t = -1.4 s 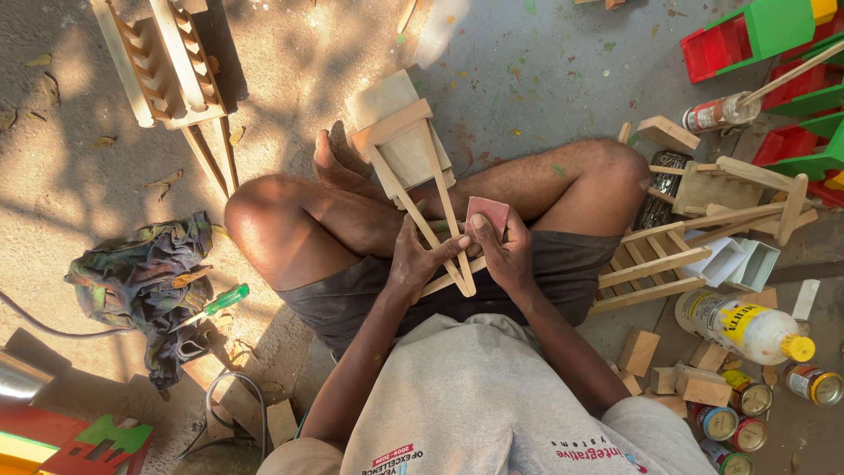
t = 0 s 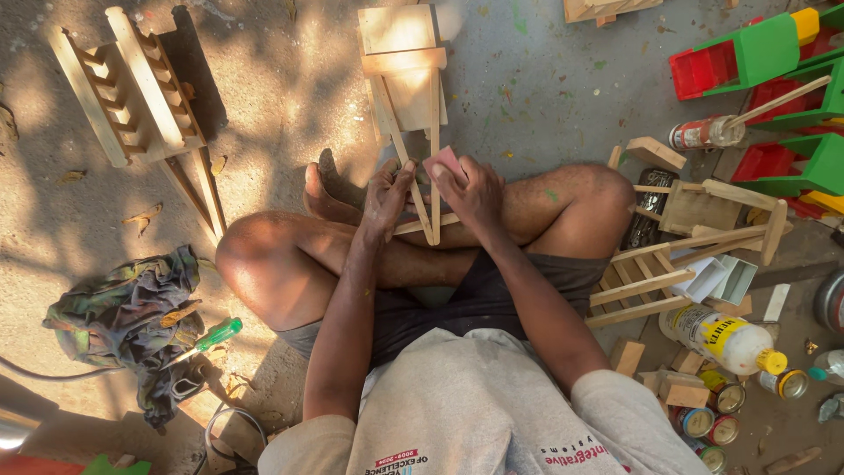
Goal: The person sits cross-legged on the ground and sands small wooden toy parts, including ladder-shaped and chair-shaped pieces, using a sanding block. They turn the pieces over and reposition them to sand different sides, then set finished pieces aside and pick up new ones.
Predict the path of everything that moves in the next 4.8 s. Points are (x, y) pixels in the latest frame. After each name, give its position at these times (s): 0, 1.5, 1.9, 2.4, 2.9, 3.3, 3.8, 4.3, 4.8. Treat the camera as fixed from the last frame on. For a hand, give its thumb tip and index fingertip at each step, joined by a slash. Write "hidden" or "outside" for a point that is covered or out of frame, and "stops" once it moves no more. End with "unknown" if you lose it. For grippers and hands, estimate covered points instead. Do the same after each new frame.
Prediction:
unpainted wooden toy cart: (409, 103) (407, 108) (409, 109) (409, 109) (409, 107) (417, 110) (427, 129) stops
reddish sandpaper block: (444, 166) (432, 227) (444, 221) (441, 167) (444, 129) (457, 163) (441, 185) (450, 183) (458, 152)
left hand: (412, 164)/(420, 167) (404, 167)/(411, 178) (405, 166)/(413, 178) (407, 167)/(415, 174) (409, 166)/(414, 179) (429, 189)/(425, 176) (422, 207)/(408, 193) (425, 208)/(416, 192) (426, 208)/(415, 191)
right hand: (437, 172)/(458, 180) (420, 232)/(448, 234) (433, 222)/(462, 236) (434, 175)/(462, 192) (432, 130)/(461, 149) (457, 165)/(467, 164) (451, 202)/(432, 188) (457, 190)/(439, 180) (467, 150)/(454, 134)

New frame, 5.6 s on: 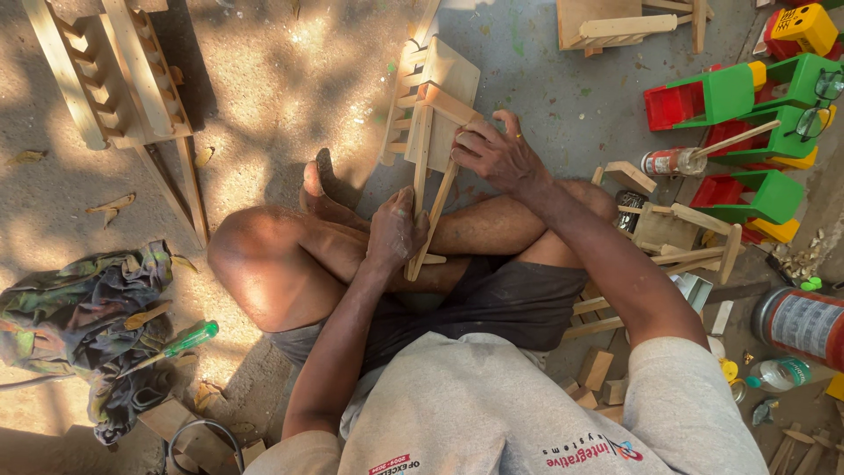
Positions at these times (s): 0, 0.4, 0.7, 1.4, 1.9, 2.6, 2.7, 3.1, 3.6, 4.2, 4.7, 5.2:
unpainted wooden toy cart: (435, 137) (438, 137) (437, 138) (443, 139) (444, 144) (442, 140) (442, 140) (442, 143) (442, 141) (418, 123) (440, 156) (428, 160)
reddish sandpaper block: hidden hidden hidden hidden hidden hidden hidden hidden (448, 190) (444, 192) (427, 195) (399, 226)
left hand: (423, 215)/(414, 191) (423, 215)/(415, 196) (424, 214)/(416, 201) (427, 212)/(418, 197) (428, 200)/(415, 206) (427, 198)/(415, 203) (427, 197)/(415, 203) (430, 198)/(414, 205) (424, 194)/(409, 203) (388, 180)/(400, 195) (403, 203)/(412, 220) (391, 198)/(405, 211)
right hand: (466, 159)/(457, 154) (468, 159)/(458, 152) (465, 159)/(457, 153) (460, 188)/(451, 179) (445, 229)/(431, 219) (447, 233)/(433, 231) (445, 246)/(428, 244) (442, 242)/(427, 237) (463, 202)/(451, 189) (452, 213)/(454, 190) (424, 238)/(423, 216) (420, 229)/(400, 211)

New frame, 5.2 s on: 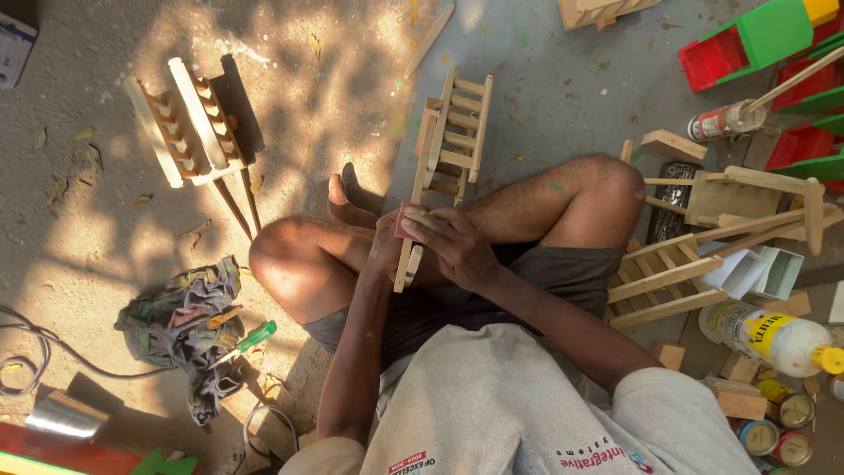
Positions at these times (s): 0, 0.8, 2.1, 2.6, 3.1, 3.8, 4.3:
unpainted wooden toy cart: (442, 158) (420, 167) (411, 167) (405, 173) (404, 151) (380, 151) (374, 145)
reddish sandpaper block: (407, 220) (429, 217) (425, 204) (424, 206) (424, 194) (387, 207) hidden
left hand: (409, 199)/(427, 210) (402, 230)/(416, 236) (375, 223)/(401, 220) (399, 266)/(357, 252) (402, 262)/(387, 228) (379, 252)/(365, 231) (370, 248)/(345, 233)
right hand: (430, 221)/(404, 205) (445, 230)/(428, 211) (445, 212)/(425, 190) (426, 214)/(412, 199) (428, 201)/(412, 185) (399, 214)/(379, 205) (396, 219)/(370, 213)

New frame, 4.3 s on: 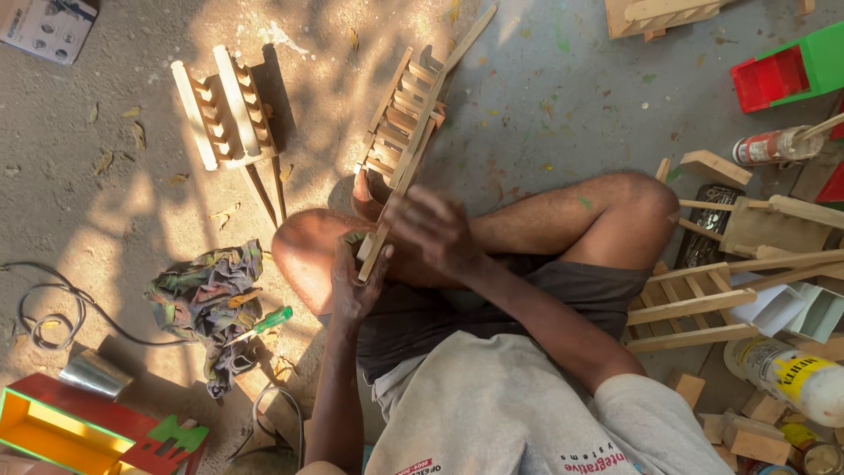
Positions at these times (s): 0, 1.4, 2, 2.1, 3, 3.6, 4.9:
reddish sandpaper block: hidden hidden (368, 264) (376, 249) (418, 163) (432, 133) (427, 150)
left hand: (389, 247)/(367, 230) (336, 238)/(364, 232) (385, 245)/(356, 230) (389, 249)/(359, 230) (386, 242)/(368, 221) (385, 242)/(372, 222) (357, 247)/(358, 252)
right hand: (418, 221)/(393, 213) (385, 288)/(365, 285) (398, 267)/(372, 259) (398, 261)/(372, 253) (442, 173)/(417, 161) (434, 149)/(421, 134) (437, 170)/(423, 144)

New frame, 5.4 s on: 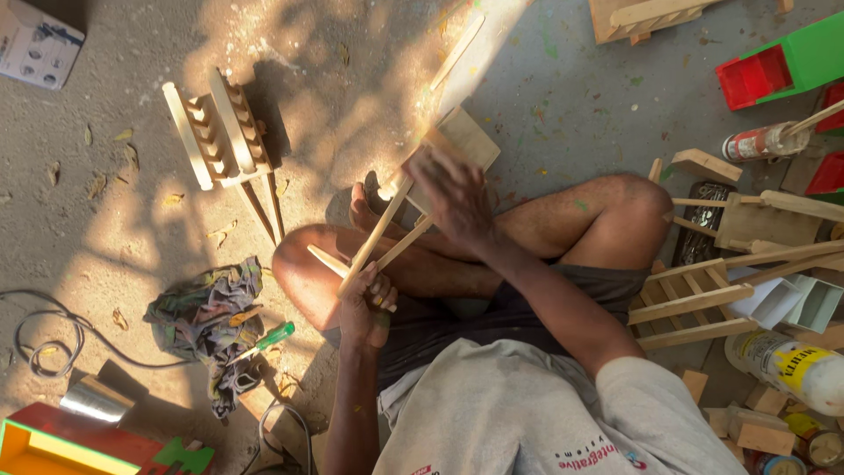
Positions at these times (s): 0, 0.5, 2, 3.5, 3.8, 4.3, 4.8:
reddish sandpaper block: (414, 163) (406, 165) (368, 238) (454, 184) (444, 193) (397, 240) (368, 236)
left hand: (370, 265)/(369, 275) (370, 262)/(367, 272) (395, 275)/(383, 245) (383, 286)/(368, 238) (384, 285)/(365, 236) (384, 288)/(373, 245) (387, 284)/(380, 250)
right hand: (426, 189)/(405, 170) (422, 186)/(414, 157) (394, 263)/(365, 252) (464, 203)/(454, 179) (454, 215)/(442, 190) (415, 251)/(401, 233) (395, 251)/(371, 236)

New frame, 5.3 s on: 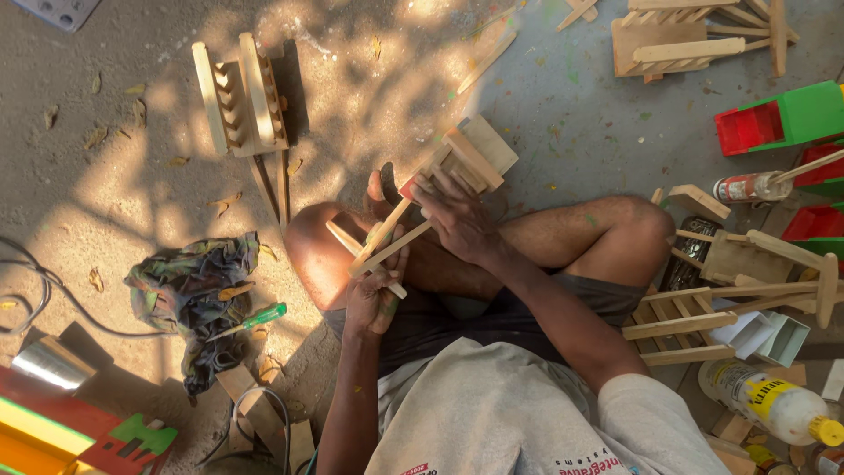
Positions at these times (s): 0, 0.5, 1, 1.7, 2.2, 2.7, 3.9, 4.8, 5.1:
unpainted wooden toy cart: (455, 172) (451, 183) (449, 184) (459, 179) (461, 191) (458, 203) (450, 190) (434, 212) (435, 232)
reddish sandpaper block: (414, 189) hidden hidden (495, 186) (524, 183) (515, 187) (509, 190) (507, 193) (512, 198)
left hand: (392, 280)/(386, 230) (392, 272)/(387, 244) (400, 276)/(392, 242) (404, 274)/(394, 219) (453, 299)/(473, 266) (444, 326)/(459, 298) (464, 261)/(435, 218) (423, 274)/(369, 230) (408, 303)/(367, 244)
right hand: (427, 207)/(417, 182) (389, 279)/(362, 267) (406, 252)/(380, 249) (505, 206)/(498, 184) (539, 193)/(521, 180) (533, 188)/(513, 179) (521, 189)/(503, 181) (522, 190)/(509, 178) (522, 191)/(511, 174)

